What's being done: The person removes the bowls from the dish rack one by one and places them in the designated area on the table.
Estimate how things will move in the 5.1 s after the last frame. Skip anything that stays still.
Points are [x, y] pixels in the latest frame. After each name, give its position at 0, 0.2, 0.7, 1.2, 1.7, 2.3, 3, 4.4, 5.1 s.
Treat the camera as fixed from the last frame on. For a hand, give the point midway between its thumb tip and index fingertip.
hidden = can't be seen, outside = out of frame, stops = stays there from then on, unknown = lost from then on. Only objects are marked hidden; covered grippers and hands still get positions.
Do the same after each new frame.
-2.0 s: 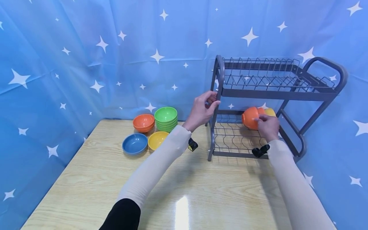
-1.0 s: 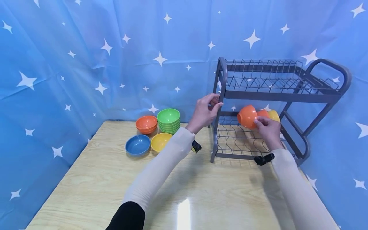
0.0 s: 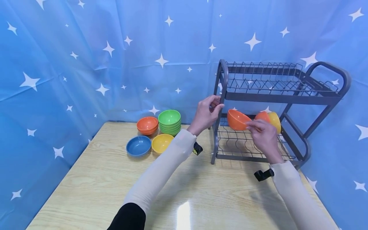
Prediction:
orange bowl: [239, 120] [239, 121] [242, 122] [239, 126] [226, 135] [220, 138] [212, 134] [168, 111] [149, 113]
left hand: [228, 103] [228, 103] [227, 103] [223, 117] [221, 136] [217, 151] [209, 148] [170, 120] [153, 119]
right hand: [252, 126] [253, 127] [258, 130] [255, 135] [243, 145] [237, 148] [227, 144] [225, 107] [224, 109]

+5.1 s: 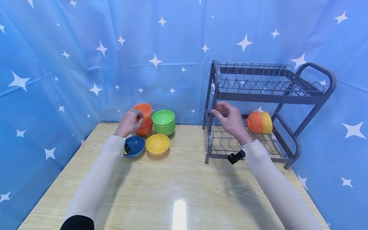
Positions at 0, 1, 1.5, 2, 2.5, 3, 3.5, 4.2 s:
orange bowl: [143, 112] [144, 122] stops
left hand: [147, 120] [148, 128] [149, 128] [156, 122] [170, 118] [188, 118] [204, 115] [222, 104]
right hand: [217, 108] [218, 109] [218, 109] [218, 109] [218, 109] [218, 109] [228, 112] [253, 111]

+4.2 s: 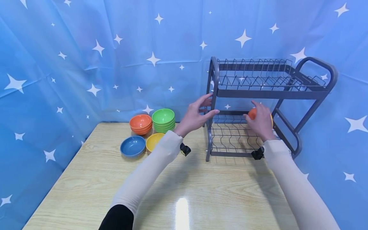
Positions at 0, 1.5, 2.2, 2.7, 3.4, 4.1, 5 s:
orange bowl: [252, 115] [253, 118] [250, 117] [244, 115] [232, 115] [230, 118] [221, 124]
left hand: [221, 102] [221, 102] [221, 102] [221, 101] [221, 101] [221, 101] [212, 121]
right hand: [253, 107] [265, 119] [263, 118] [257, 115] [248, 117] [247, 122] [242, 132]

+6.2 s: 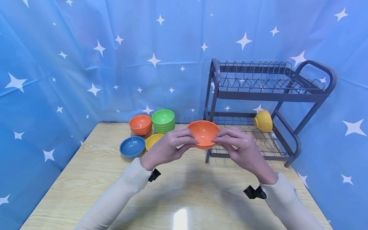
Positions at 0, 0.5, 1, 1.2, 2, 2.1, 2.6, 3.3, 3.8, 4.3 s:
orange bowl: [204, 134] [192, 126] [168, 111] [158, 106] [139, 112] [139, 114] [142, 119] stops
left hand: [201, 147] [190, 139] [170, 123] [160, 117] [142, 119] [142, 121] [144, 126] [147, 127] [159, 120] [182, 119]
right hand: [220, 143] [216, 128] [223, 108] [222, 106] [218, 107] stops

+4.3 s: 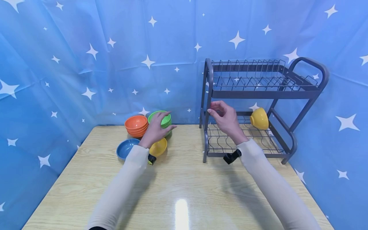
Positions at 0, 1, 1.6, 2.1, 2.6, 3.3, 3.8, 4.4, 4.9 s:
yellow bowl: [260, 118] [260, 118] [258, 118] [258, 118] [257, 118] [250, 117] [238, 116] [230, 117] [229, 120]
left hand: [178, 119] [213, 105] [216, 101] [215, 102] [215, 102] [215, 102] [215, 103] [215, 103] [209, 106]
right hand: [214, 107] [247, 112] [269, 114] [271, 118] [271, 118] [264, 118] [254, 117] [248, 121] [247, 126]

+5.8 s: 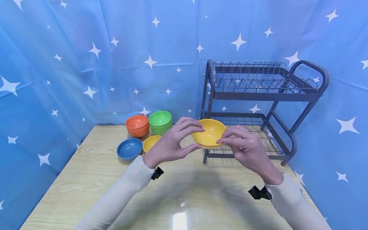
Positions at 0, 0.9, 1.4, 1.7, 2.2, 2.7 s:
yellow bowl: [209, 134] [188, 128] [170, 127] [161, 131] [154, 140] hidden
left hand: [207, 140] [189, 142] [172, 140] [165, 143] [160, 151] unknown
right hand: [227, 142] [214, 128] [218, 107] [215, 104] [215, 103] unknown

